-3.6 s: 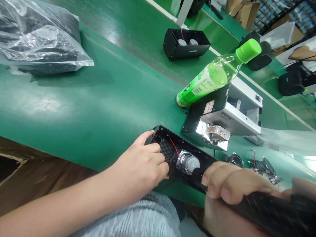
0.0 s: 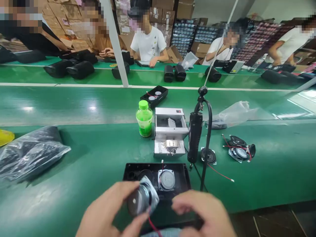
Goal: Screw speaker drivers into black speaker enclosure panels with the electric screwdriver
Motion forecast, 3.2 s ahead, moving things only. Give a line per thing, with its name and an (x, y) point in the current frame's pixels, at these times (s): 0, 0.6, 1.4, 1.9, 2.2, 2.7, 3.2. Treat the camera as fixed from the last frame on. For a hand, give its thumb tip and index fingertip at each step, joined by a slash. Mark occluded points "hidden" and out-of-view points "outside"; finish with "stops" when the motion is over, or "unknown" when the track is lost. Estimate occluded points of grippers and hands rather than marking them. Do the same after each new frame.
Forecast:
black electric screwdriver: (195, 137) (195, 134) (239, 138) (181, 123) (188, 118) (204, 144) (189, 150)
silver speaker driver with red wire: (142, 199) (148, 179) (148, 178) (159, 183) stops
black speaker enclosure panel: (156, 180) (156, 180) (158, 182) (160, 185) (167, 186) (170, 186) (170, 186)
left hand: (141, 202)/(135, 186) (148, 181)/(144, 176) (147, 187)/(146, 178) (147, 203)/(141, 166) (154, 199)/(152, 173) (153, 192)/(159, 177) (155, 193)/(160, 177)
right hand: (181, 224)/(179, 199) (191, 143)/(194, 129) (295, 129)/(235, 118) (209, 131)/(181, 118) (211, 119)/(184, 110) (250, 134)/(212, 120) (231, 145)/(193, 130)

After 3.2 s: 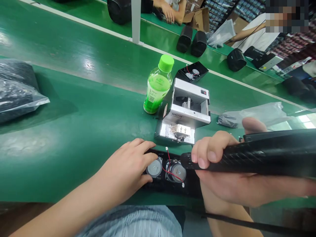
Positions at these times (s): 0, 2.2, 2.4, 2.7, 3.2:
black electric screwdriver: (257, 155) hidden (275, 103) (275, 105) hidden

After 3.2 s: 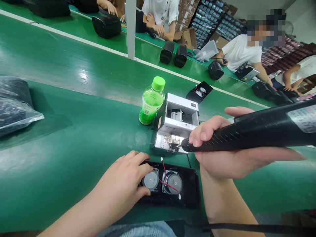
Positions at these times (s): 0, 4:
black electric screwdriver: (254, 132) (229, 177)
left hand: (144, 186)/(151, 173) (149, 189)/(152, 181)

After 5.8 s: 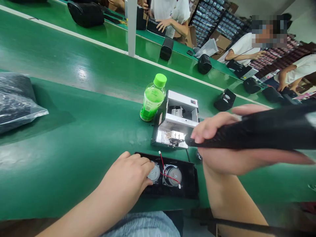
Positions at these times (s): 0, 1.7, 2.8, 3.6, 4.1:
black electric screwdriver: hidden hidden (214, 199) outside hidden
left hand: (148, 177)/(153, 172) (166, 185)/(168, 179) (150, 179)/(151, 177) (150, 180)/(155, 176) (153, 181)/(161, 174)

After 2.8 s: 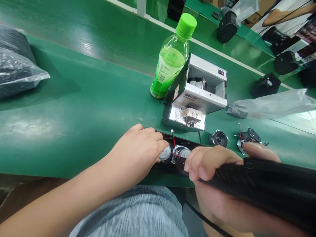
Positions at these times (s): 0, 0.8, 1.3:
left hand: (158, 156)/(160, 154) (158, 157)/(163, 153) (161, 158)/(170, 153)
right hand: outside/(255, 149) (239, 219)/(215, 186) unknown

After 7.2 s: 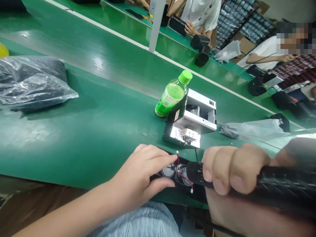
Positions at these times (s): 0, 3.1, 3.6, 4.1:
black electric screwdriver: hidden (210, 206) (201, 200) (192, 226)
black speaker enclosure panel: (178, 176) (175, 176) (173, 175) (171, 175)
left hand: (173, 182)/(178, 159) (160, 194)/(156, 142) (161, 192)/(158, 145) (162, 194)/(159, 146)

